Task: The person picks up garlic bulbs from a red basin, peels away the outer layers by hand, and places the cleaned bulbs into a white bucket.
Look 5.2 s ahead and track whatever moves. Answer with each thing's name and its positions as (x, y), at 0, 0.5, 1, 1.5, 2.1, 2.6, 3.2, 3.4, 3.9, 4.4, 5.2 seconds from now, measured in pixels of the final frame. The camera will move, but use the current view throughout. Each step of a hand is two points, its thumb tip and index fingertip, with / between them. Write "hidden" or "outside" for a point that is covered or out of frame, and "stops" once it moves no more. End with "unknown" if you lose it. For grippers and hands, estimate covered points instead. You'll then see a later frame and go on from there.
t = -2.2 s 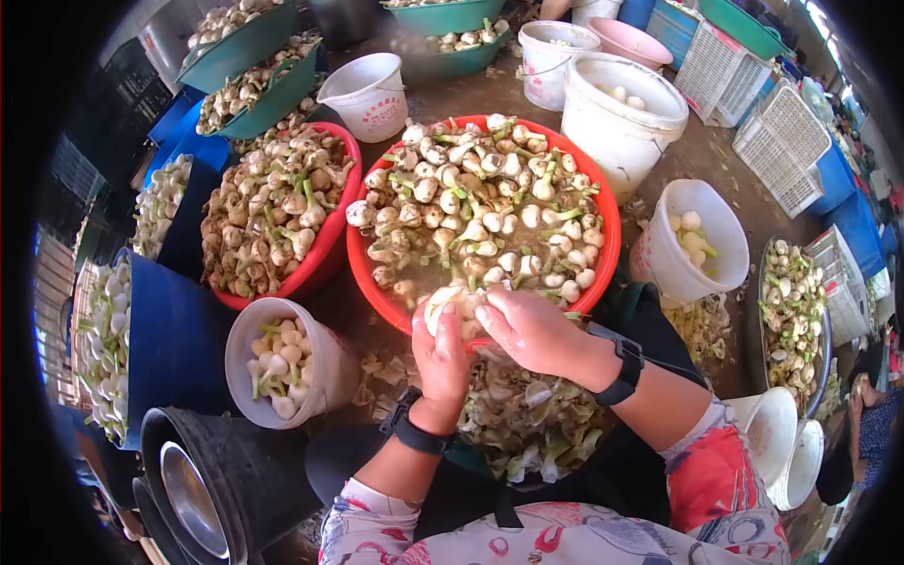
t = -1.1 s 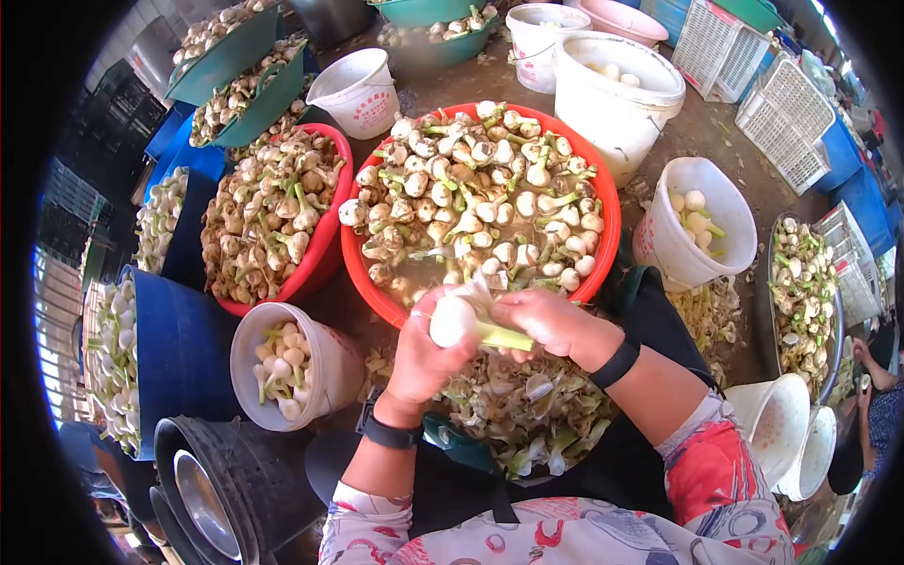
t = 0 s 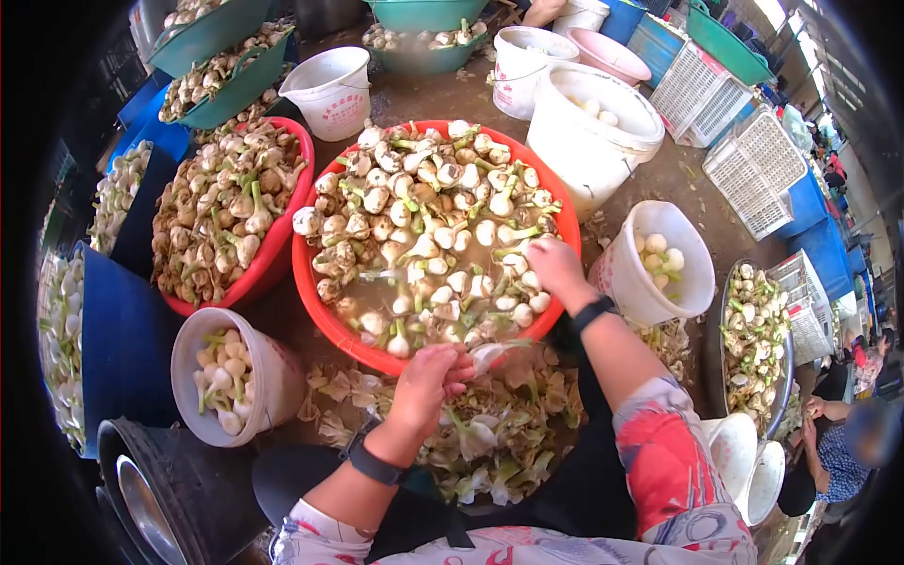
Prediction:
large garlic bulb with green stem: hidden (476, 247) (429, 347) (435, 355) (441, 373) (376, 342) (432, 362) (425, 347) (366, 321) (590, 121) hidden
left hand: (448, 350)/(459, 350) (439, 322)/(444, 320) (415, 335)/(418, 318) (433, 342)/(432, 326) (438, 357)/(432, 344) (346, 310)/(384, 304) (455, 381)/(443, 334) (450, 355)/(434, 320) (343, 316)/(370, 306) (410, 332)/(429, 331) (416, 307)/(440, 301)
right hand: (542, 243)/(538, 242) (464, 237)/(467, 244) (451, 346)/(468, 361) (468, 361)/(485, 371) (475, 385)/(492, 402) (475, 342)/(473, 333) (467, 341)/(470, 344) (474, 322)/(477, 327) (467, 396)/(476, 377) (596, 145)/(564, 150) (459, 300)/(453, 291)

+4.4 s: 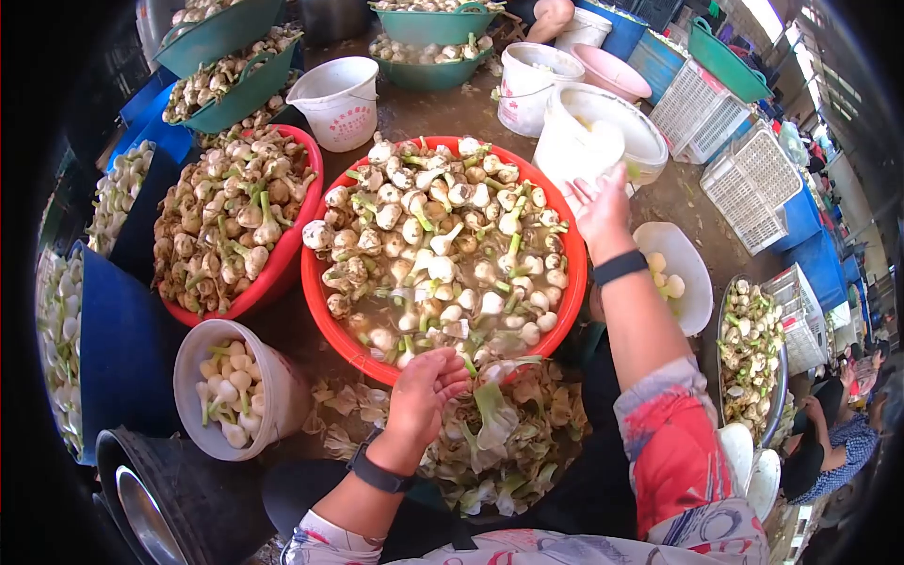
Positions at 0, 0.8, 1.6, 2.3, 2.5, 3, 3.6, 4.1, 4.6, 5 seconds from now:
garlic bulb with thin green stem: hidden (459, 333) (440, 369) (435, 370) (440, 372) (430, 369) (432, 369) (437, 364) (413, 355) (526, 325)
left hand: (432, 352)/(449, 350) (440, 328)/(461, 322) (440, 369)/(455, 338) (437, 370)/(460, 343) (441, 367)/(467, 343) (432, 364)/(463, 349) (468, 373)/(474, 364) (488, 386)/(471, 355) (413, 347)/(443, 344) (470, 378)/(479, 376)
right hand: (609, 172)/(578, 175) (481, 321)/(475, 313) (520, 341)/(529, 347) (497, 370)/(492, 364) (500, 368)/(496, 361) (497, 371)/(496, 369) (496, 375)/(502, 368) (499, 345)/(505, 339) (497, 367)/(500, 355) (558, 303)/(544, 310)

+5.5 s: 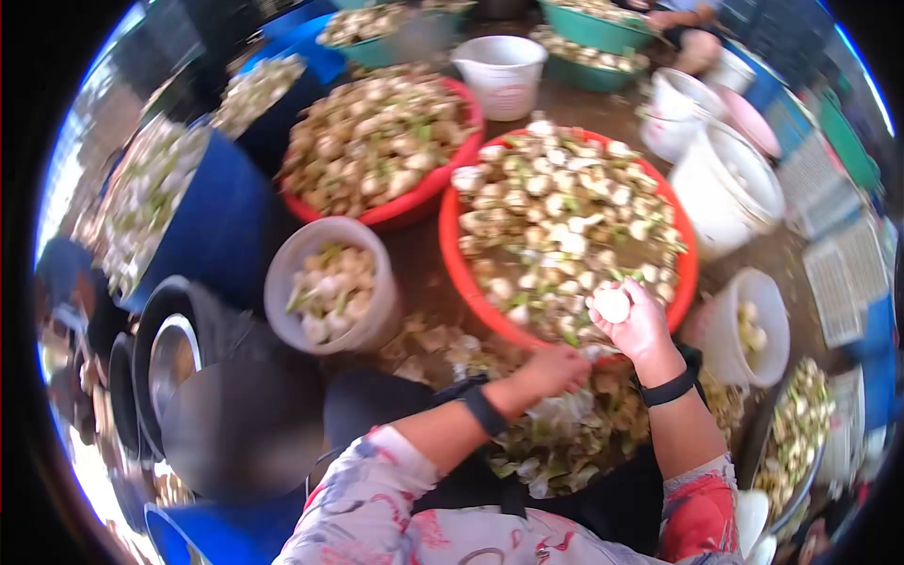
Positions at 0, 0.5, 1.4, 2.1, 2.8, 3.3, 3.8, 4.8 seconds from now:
garlic bulb with thin green stem: (612, 305) (284, 274) hidden hidden hidden hidden hidden hidden
small garlic bulb with green stem: hidden hidden (531, 277) (546, 320) (536, 313) (568, 335) (549, 335) hidden
left hand: (583, 367)/(583, 373) (554, 366)/(545, 371) (529, 289)/(533, 271) (532, 291)/(556, 296) (526, 286)/(554, 297) (577, 350)/(574, 323) (529, 312)/(549, 304) (373, 267)/(407, 261)
right hand: (629, 274)/(616, 281) (507, 296)/(505, 280) (567, 261)/(546, 255) (581, 335)/(584, 337) (583, 352)/(585, 356) (590, 344)/(590, 351) (565, 363)/(566, 350) (539, 322)/(548, 319)

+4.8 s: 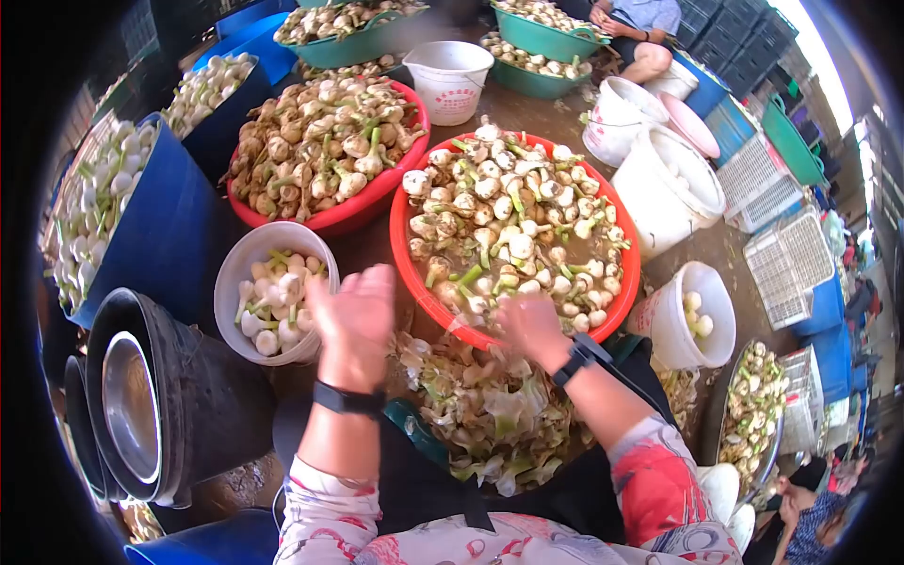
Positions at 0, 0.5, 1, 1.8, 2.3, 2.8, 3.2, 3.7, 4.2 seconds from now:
large garlic bulb with thick green stem: hidden (479, 249) (517, 285) (538, 295) (499, 293) (549, 313) (551, 319) (542, 318) (529, 335)
left hand: (332, 268)/(364, 262) (430, 262)/(445, 266) (518, 286)/(517, 274) (541, 304)/(523, 282) (474, 276)/(519, 291) (547, 304)/(540, 289) (557, 335)/(545, 286) (548, 333)/(547, 301) (533, 320)/(530, 309)
right hand: (494, 319)/(503, 316) (483, 271)/(493, 271) (560, 287)/(551, 275) (575, 303)/(572, 301) (573, 325)/(575, 327) (589, 325)/(580, 328) (564, 325)/(558, 347) (584, 306)/(571, 321) (553, 354)/(549, 348)

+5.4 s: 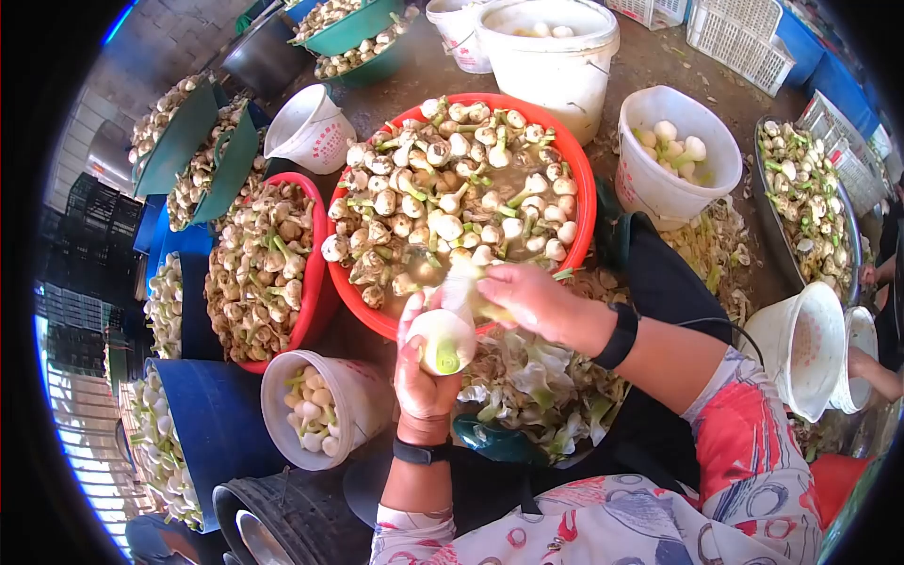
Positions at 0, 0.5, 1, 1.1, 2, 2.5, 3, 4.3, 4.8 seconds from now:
large garlic bulb with thick green stem: (441, 342) (433, 320) (458, 323) (460, 340) (420, 351) (503, 232) (485, 234) hidden hidden
white garlic bulb with stem: hidden hidden hidden hidden hidden hidden hidden (495, 193) (411, 308)
left hand: (422, 326)/(436, 297) (422, 331)/(435, 297) (425, 332)/(454, 299) (426, 327)/(455, 307) (375, 337)/(426, 308) (398, 329)/(395, 322) (426, 309)/(426, 302) (436, 307)/(438, 301) (404, 303)/(408, 284)
right hand: (475, 290)/(478, 311) (481, 307)/(505, 302) (470, 318)/(472, 319) (479, 300)/(481, 304) (485, 319)/(488, 318) (513, 237)/(513, 235) (506, 230)/(509, 231) (503, 205)/(511, 206) (433, 271)/(437, 293)

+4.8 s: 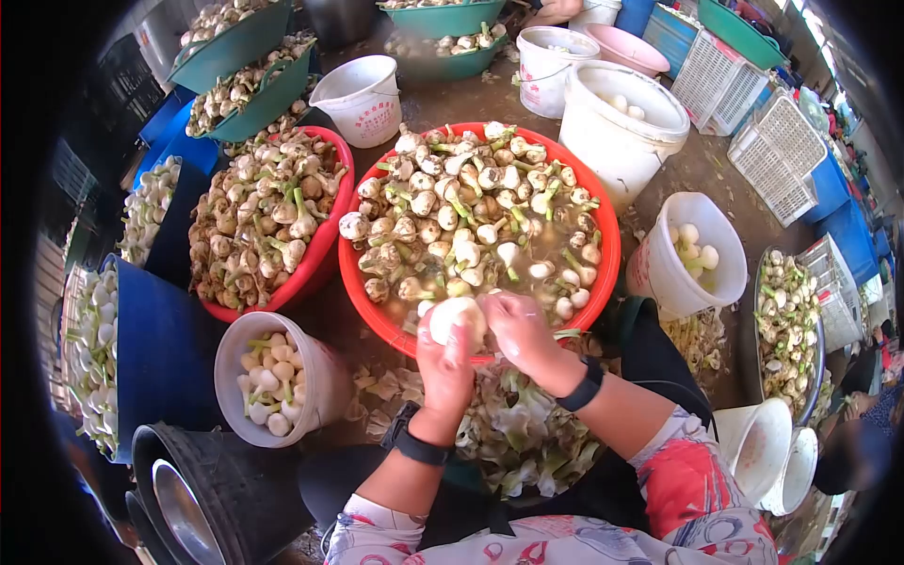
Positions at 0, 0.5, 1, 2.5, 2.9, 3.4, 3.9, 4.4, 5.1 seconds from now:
white garlic bulb with stem: (458, 323) (466, 341) (462, 342) (482, 357) (497, 364) (442, 347) (276, 338) stops
left hand: (455, 316)/(455, 298) (459, 326)/(464, 317) (446, 314)/(484, 308) (507, 372)/(487, 337) (508, 379)/(502, 321) (460, 349)/(435, 320) (395, 332)/(398, 326) (395, 312)/(403, 310) (434, 323)/(447, 311)
right hand: (486, 294)/(480, 316) (497, 343)/(506, 346) (500, 345)/(495, 342) (532, 350)/(528, 341) (518, 366)/(524, 366) (535, 322)/(539, 329) (454, 309)/(460, 311) (445, 293)/(449, 300) (474, 311)/(470, 307)

